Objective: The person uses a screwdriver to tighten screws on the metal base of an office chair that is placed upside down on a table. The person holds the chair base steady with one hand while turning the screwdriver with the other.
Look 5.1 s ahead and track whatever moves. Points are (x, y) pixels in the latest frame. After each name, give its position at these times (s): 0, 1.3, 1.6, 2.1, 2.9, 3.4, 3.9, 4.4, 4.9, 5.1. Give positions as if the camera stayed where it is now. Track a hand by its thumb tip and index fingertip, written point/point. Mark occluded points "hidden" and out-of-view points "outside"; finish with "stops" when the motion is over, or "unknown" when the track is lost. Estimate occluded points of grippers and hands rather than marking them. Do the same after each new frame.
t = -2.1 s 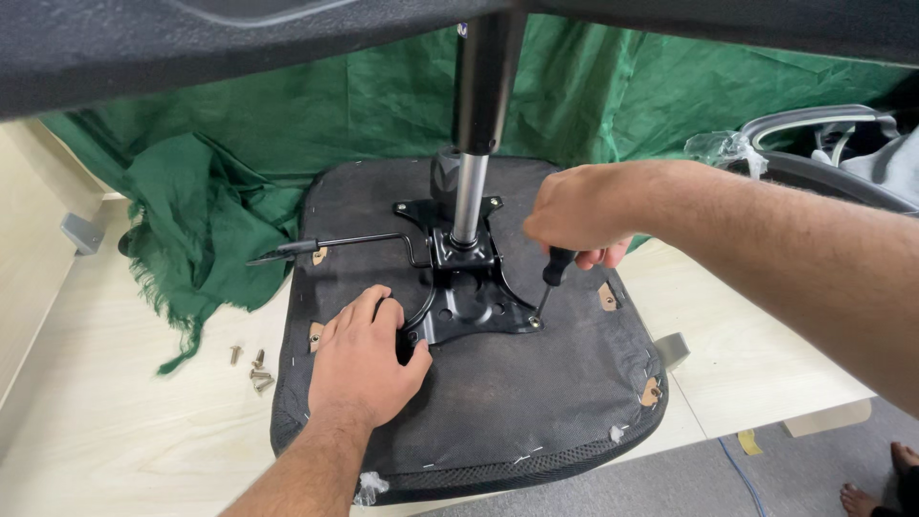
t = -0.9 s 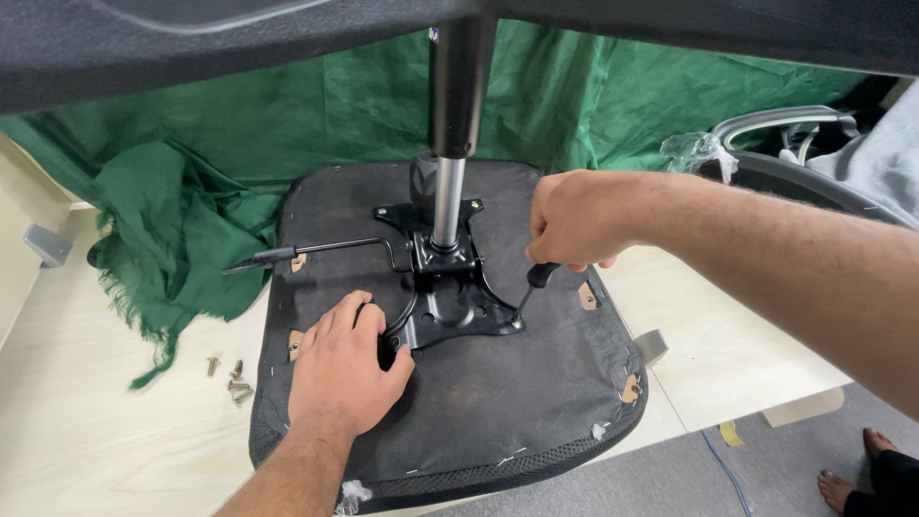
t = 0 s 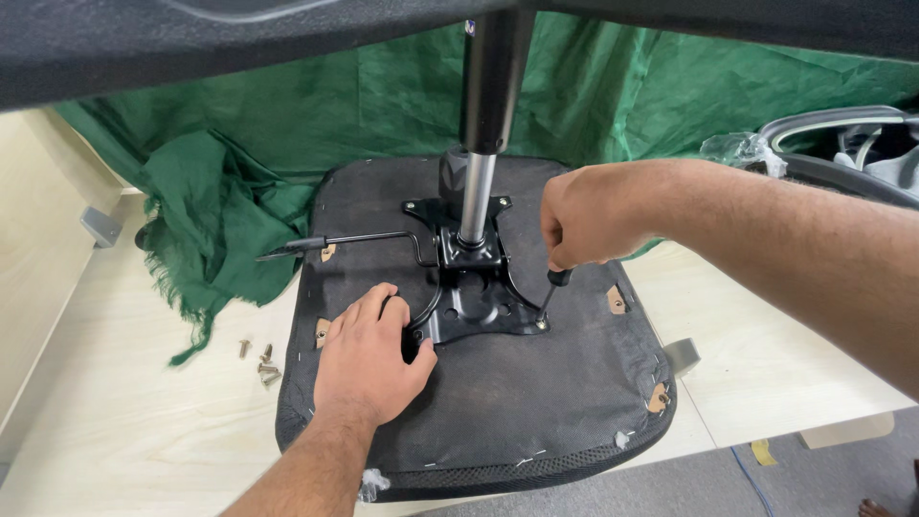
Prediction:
black-handled screwdriver: (559, 274) (560, 265) (558, 271) (565, 278) (544, 255) (554, 273) (564, 276) (564, 272) (570, 267) (577, 266)
right hand: (555, 268)/(568, 267) (556, 264)/(564, 256) (530, 246)/(562, 247) (562, 267)/(570, 257) (510, 215)/(550, 229) (537, 256)/(564, 226) (554, 256)/(558, 229) (564, 257)/(559, 216) (581, 237)/(579, 204) (590, 232)/(593, 209)

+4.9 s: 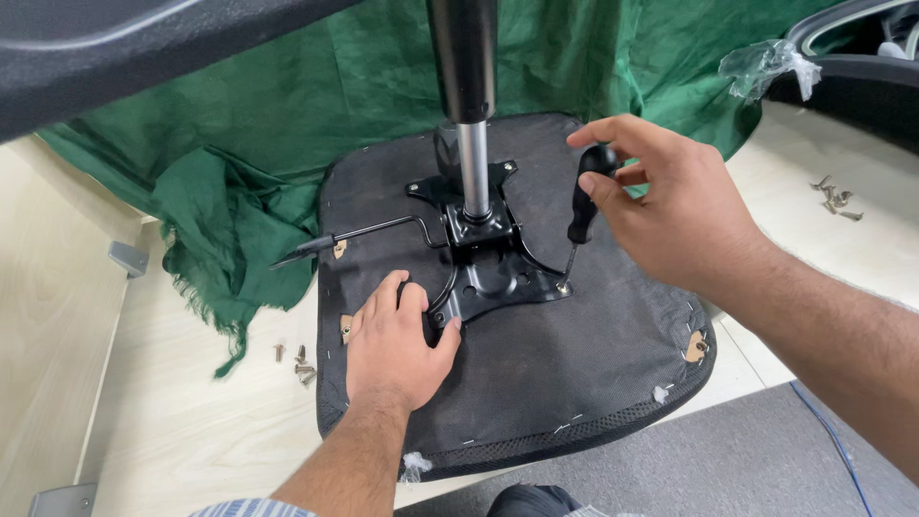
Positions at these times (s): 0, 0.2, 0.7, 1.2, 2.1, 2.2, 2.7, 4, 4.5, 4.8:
right hand: (588, 186)/(582, 151) (598, 179)/(598, 154) (592, 188)/(584, 162) (609, 180)/(601, 159) (594, 193)/(592, 164) (595, 192)/(593, 164) (599, 189)/(595, 163) (593, 190)/(598, 165) (590, 190)/(598, 154) (572, 199)/(573, 168)

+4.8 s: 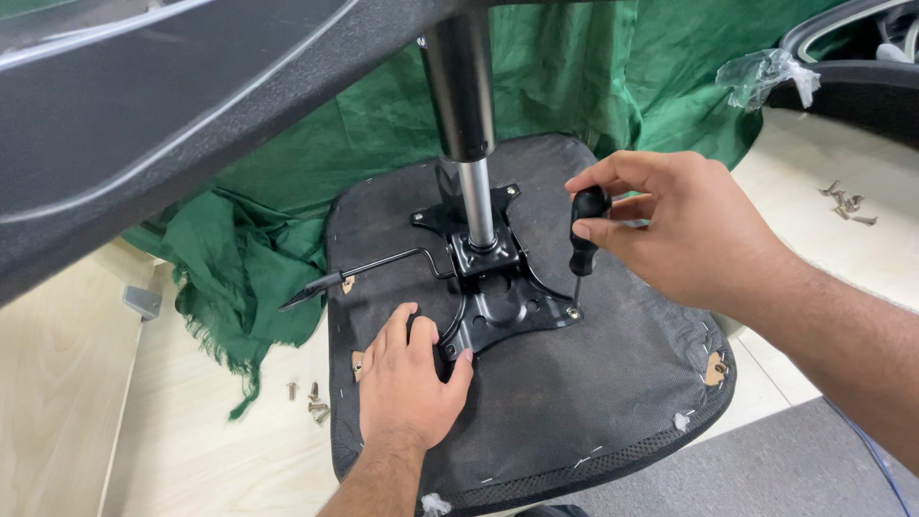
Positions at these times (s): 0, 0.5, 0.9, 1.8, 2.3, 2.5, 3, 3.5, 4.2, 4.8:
right hand: (576, 232)/(574, 199) (575, 230)/(579, 199) (577, 219)/(574, 195) (591, 216)/(604, 208) (591, 228)/(597, 204) (579, 237)/(582, 214) (579, 236)/(583, 207) (569, 233)/(584, 202) (566, 228)/(558, 194) (569, 217)/(579, 190)

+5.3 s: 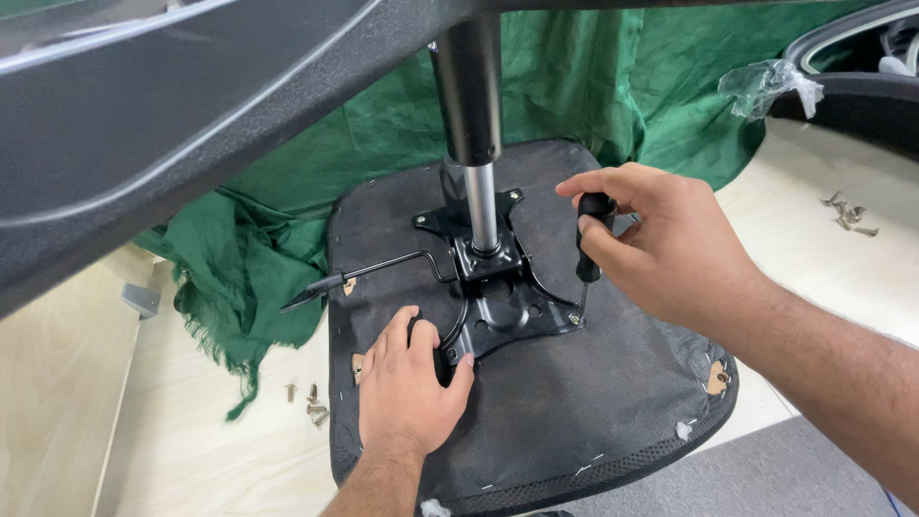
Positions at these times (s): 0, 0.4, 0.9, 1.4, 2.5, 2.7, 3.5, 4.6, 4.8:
black-handled screwdriver: (590, 257) (601, 256) (599, 262) (611, 255) (600, 256) (591, 261) (578, 254) (600, 251) (600, 255)
right hand: (587, 226)/(571, 193) (614, 235)/(592, 206) (600, 238)/(593, 209) (635, 229)/(607, 197) (596, 231)/(588, 218) (588, 236)/(591, 214) (565, 225)/(552, 209) (613, 227)/(582, 210) (608, 238)/(583, 226)

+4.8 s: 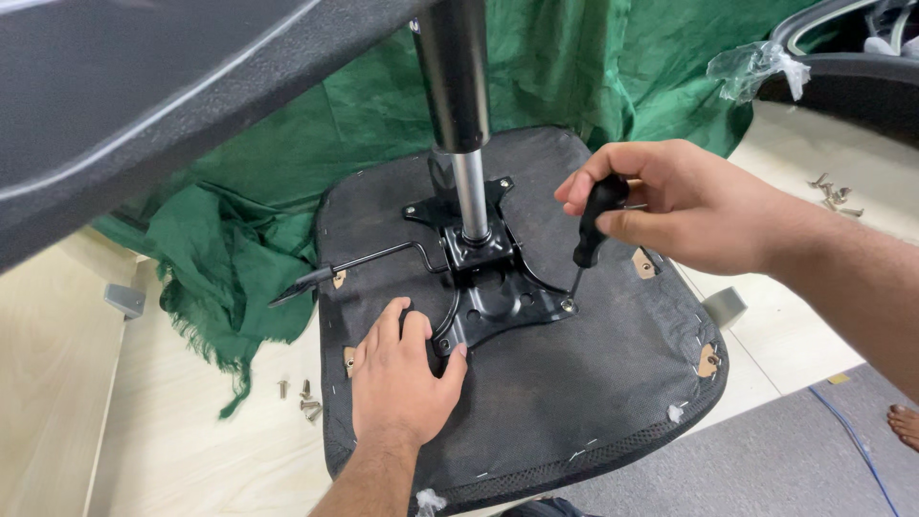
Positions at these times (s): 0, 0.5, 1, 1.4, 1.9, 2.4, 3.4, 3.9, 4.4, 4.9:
right hand: (598, 223)/(573, 212) (605, 218)/(580, 212) (600, 219)/(575, 214) (590, 227)/(573, 216) (598, 225)/(576, 212) (590, 228)/(576, 218) (591, 232)/(573, 213) (591, 230)/(574, 209) (600, 229)/(587, 214) (588, 233)/(546, 210)

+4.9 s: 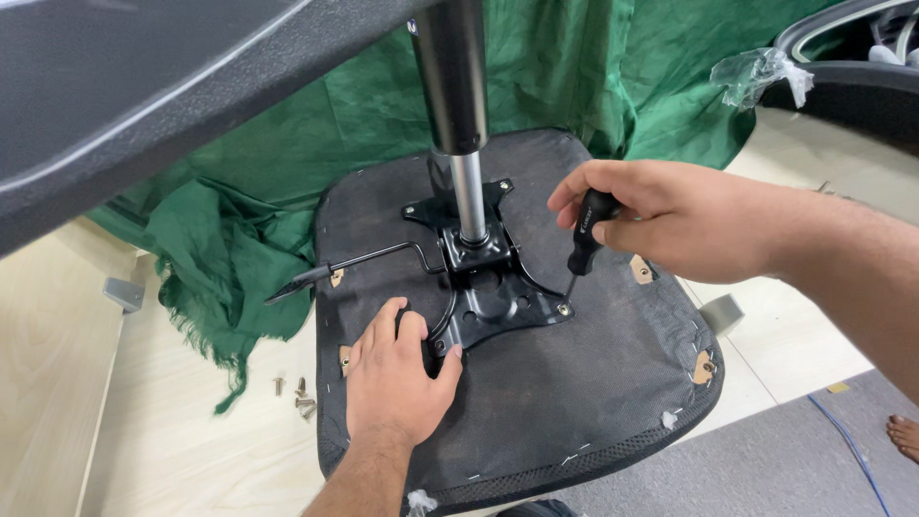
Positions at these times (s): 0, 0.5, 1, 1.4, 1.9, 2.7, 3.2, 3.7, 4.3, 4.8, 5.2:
right hand: (583, 237)/(542, 213) (568, 226)/(574, 212) (593, 252)/(590, 226) (590, 249)/(565, 214) (597, 211)/(590, 188) (579, 234)/(569, 210) (563, 240)/(553, 223) (544, 224)/(541, 210) (571, 216)/(570, 200) (553, 233)/(569, 222) (579, 245)/(561, 220)

